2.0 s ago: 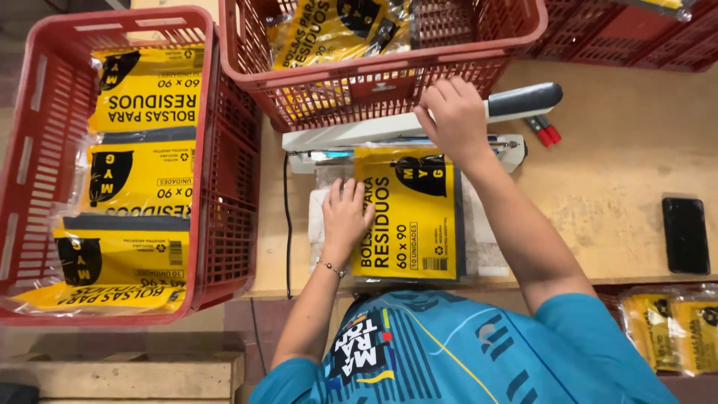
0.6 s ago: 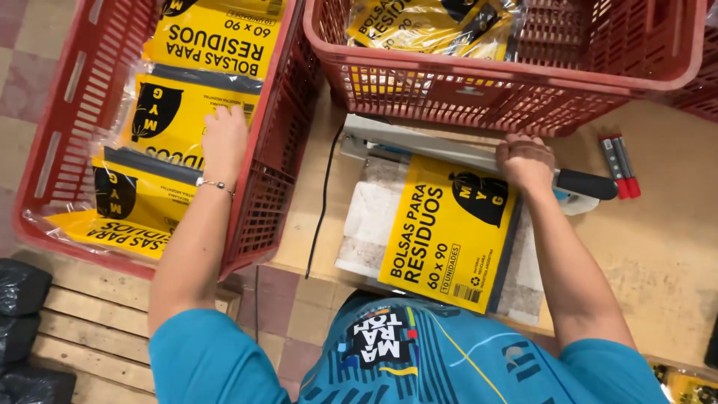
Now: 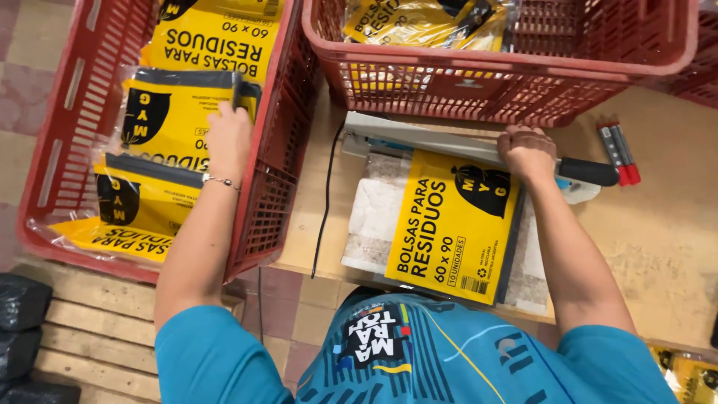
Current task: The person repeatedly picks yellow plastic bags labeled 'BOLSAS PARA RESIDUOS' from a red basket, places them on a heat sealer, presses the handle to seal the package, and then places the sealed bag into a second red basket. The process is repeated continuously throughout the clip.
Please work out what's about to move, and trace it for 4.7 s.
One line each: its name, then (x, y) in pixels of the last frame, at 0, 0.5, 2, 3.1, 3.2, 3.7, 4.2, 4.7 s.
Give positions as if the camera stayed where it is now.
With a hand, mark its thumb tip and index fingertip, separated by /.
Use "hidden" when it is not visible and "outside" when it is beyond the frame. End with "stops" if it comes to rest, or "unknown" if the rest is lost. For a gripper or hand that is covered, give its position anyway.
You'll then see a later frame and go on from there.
white heat sealer lever with black grip: (480, 147) (509, 135) stops
yellow trash bag package: (458, 228) (458, 228) hidden (428, 8) stops
yellow trash bag package: (179, 121) (177, 116) (168, 118) (424, 181) (467, 224) (463, 247) (450, 248) (456, 232)
left hand: (237, 115)/(237, 124) (236, 109)/(235, 117) (237, 98)/(221, 109) (407, 269)/(397, 269) (468, 299)/(463, 299) (416, 205)/(402, 184) (401, 185)/(397, 185) (407, 159)/(400, 161)
right hand: (500, 133)/(508, 139) (524, 137)/(526, 141) unknown

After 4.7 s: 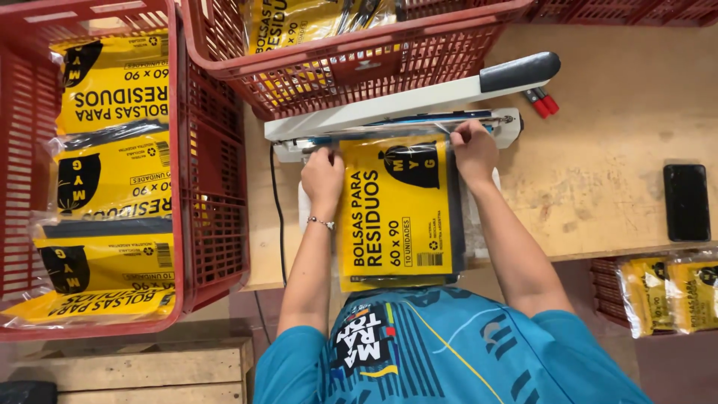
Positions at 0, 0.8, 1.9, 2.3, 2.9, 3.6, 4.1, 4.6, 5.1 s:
white heat sealer lever with black grip: (412, 102) (408, 106) (399, 128) (396, 126) (408, 108) (412, 102) stops
yellow trash bag package: (399, 208) (400, 203) (402, 215) (401, 212) (401, 200) (354, 4) (377, 7) stops
yellow trash bag package: hidden (395, 249) (395, 249) (395, 249) (395, 249) (390, 218) (390, 219) (394, 219) (404, 197)
left hand: (337, 153)/(332, 158) (336, 146)/(332, 154) (363, 176)/(347, 181) (355, 177)/(351, 196) (371, 191)/(357, 198) outside (326, 96)/(315, 96) (334, 186)/(317, 184) (338, 161)/(331, 158)
right hand: (452, 134)/(456, 133) (404, 85)/(424, 86) (407, 105)/(421, 109) (407, 103)/(422, 108) (418, 94)/(416, 92) (438, 201)/(443, 196) (432, 207)/(440, 197) (438, 154)/(449, 151) (455, 131)/(460, 128)

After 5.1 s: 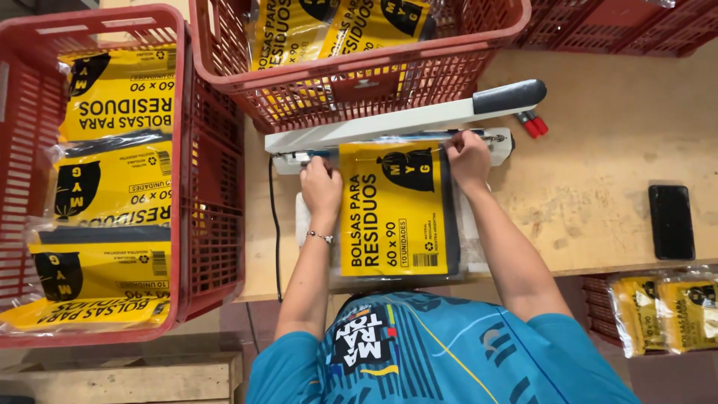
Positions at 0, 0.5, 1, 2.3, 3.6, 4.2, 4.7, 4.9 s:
white heat sealer lever with black grip: (406, 119) (405, 118) (396, 132) (401, 129) (402, 120) stops
yellow trash bag package: (398, 209) (397, 205) (394, 210) (394, 210) (386, 205) (329, 236) (301, 244) (288, 194)
left hand: (334, 172)/(328, 169) (333, 174)/(327, 169) (283, 196)/(281, 197) (114, 256)/(125, 243) (103, 265)/(73, 286) (112, 247)/(98, 215) (108, 239)/(109, 216) (102, 241)/(107, 226)
right hand: (448, 145)/(454, 143) (403, 96)/(415, 98) (409, 119)/(422, 125) (410, 111)/(418, 118) (393, 190)/(423, 190) (343, 218)/(360, 207) (310, 242)/(315, 235) (305, 194)/(308, 186)

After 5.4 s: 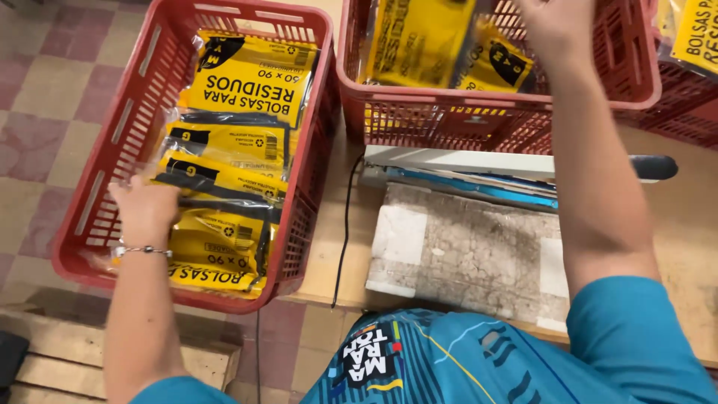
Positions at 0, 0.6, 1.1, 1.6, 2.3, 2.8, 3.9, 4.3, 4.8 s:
yellow trash bag package: (426, 36) (431, 67) stops
yellow trash bag package: (208, 230) (126, 199) (480, 239) (462, 272) (466, 274) (496, 285) (471, 255) stops
left hand: (171, 212)/(179, 210) (208, 163)/(220, 175) (448, 278)/(455, 277) (435, 240)/(401, 219) (435, 229)/(410, 224) (496, 282)/(494, 289) (422, 191)/(413, 188) (478, 227)/(469, 205) (493, 240)/(466, 198)
right hand: (487, 26)/(501, 8) (265, 235)/(271, 158) (489, 242)/(500, 227) (509, 260)/(529, 244) (520, 237)/(533, 227) (532, 237)/(548, 218) (529, 201)/(541, 194) (523, 198)/(534, 191) (523, 197)/(536, 189)

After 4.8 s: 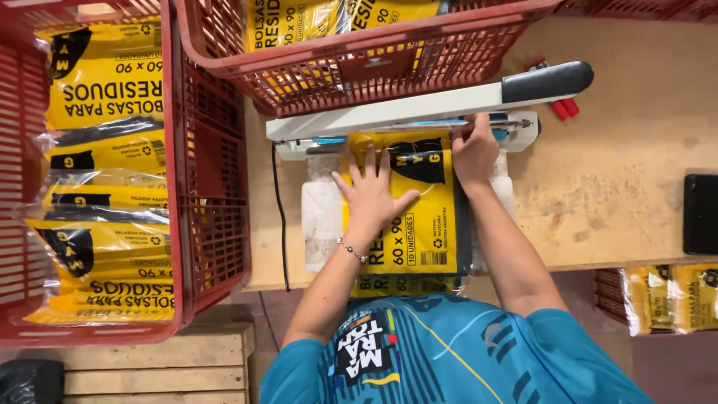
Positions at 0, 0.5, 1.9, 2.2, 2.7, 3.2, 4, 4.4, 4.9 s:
white heat sealer lever with black grip: (429, 107) (429, 107) (403, 122) (404, 122) (406, 126) (422, 115) (422, 106) stops
yellow trash bag package: (406, 204) (406, 203) (399, 208) (395, 207) (398, 208) (401, 202) (323, 79) (274, 0) (274, 0)
yellow trash bag package: (406, 260) (406, 260) (406, 260) (406, 260) (406, 260) (406, 260) (409, 228) stops
left hand: (420, 194)/(386, 152) (421, 192)/(383, 148) (366, 275)/(363, 233) (350, 262)/(322, 237) (371, 189)/(356, 186) (373, 204)/(371, 195) unknown
right hand: (458, 132)/(468, 120) (446, 118)/(449, 122) (409, 105)/(430, 106) (407, 107)/(430, 107) (409, 110)/(433, 112) (432, 92)/(431, 95) (467, 197)/(473, 191) (456, 181)/(472, 172) (455, 172)/(464, 171)

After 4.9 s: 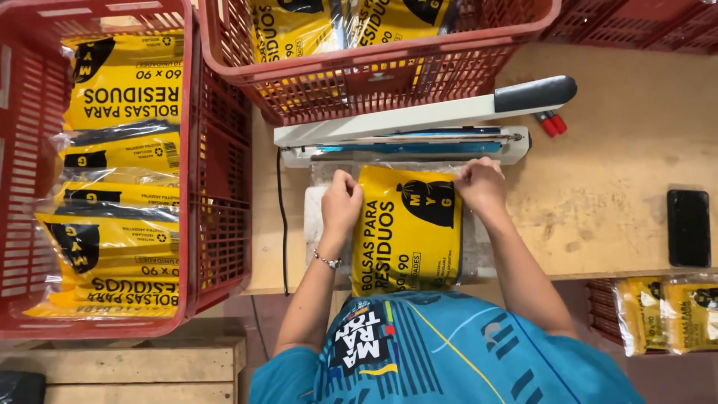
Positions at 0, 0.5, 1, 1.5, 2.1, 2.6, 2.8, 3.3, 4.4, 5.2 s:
white heat sealer lever with black grip: (425, 116) (425, 116) (420, 125) (406, 131) (404, 131) (401, 123) (397, 126) (412, 116) stops
yellow trash bag package: (408, 230) (401, 218) (399, 212) (392, 216) (380, 219) (380, 219) (380, 219) hidden (384, 211) outside
yellow trash bag package: (110, 249) (110, 249) (110, 249) (110, 249) (119, 247) (128, 243) (109, 250) (100, 272) (330, 276) (321, 273)
left hand: (359, 187)/(352, 188) (343, 167)/(338, 168) (336, 160)/(332, 161) (338, 172)/(332, 167) (116, 222)/(124, 211) (96, 234)/(107, 242) (64, 240)/(77, 242) (214, 313)/(221, 285) (329, 271)/(332, 266) (320, 268)/(324, 282)
right hand: (454, 181)/(463, 181) (462, 140)/(470, 135) (416, 100)/(436, 104) (416, 115)/(431, 118) (421, 113)/(415, 106) (428, 100)/(439, 103) (433, 99)/(436, 100) unknown

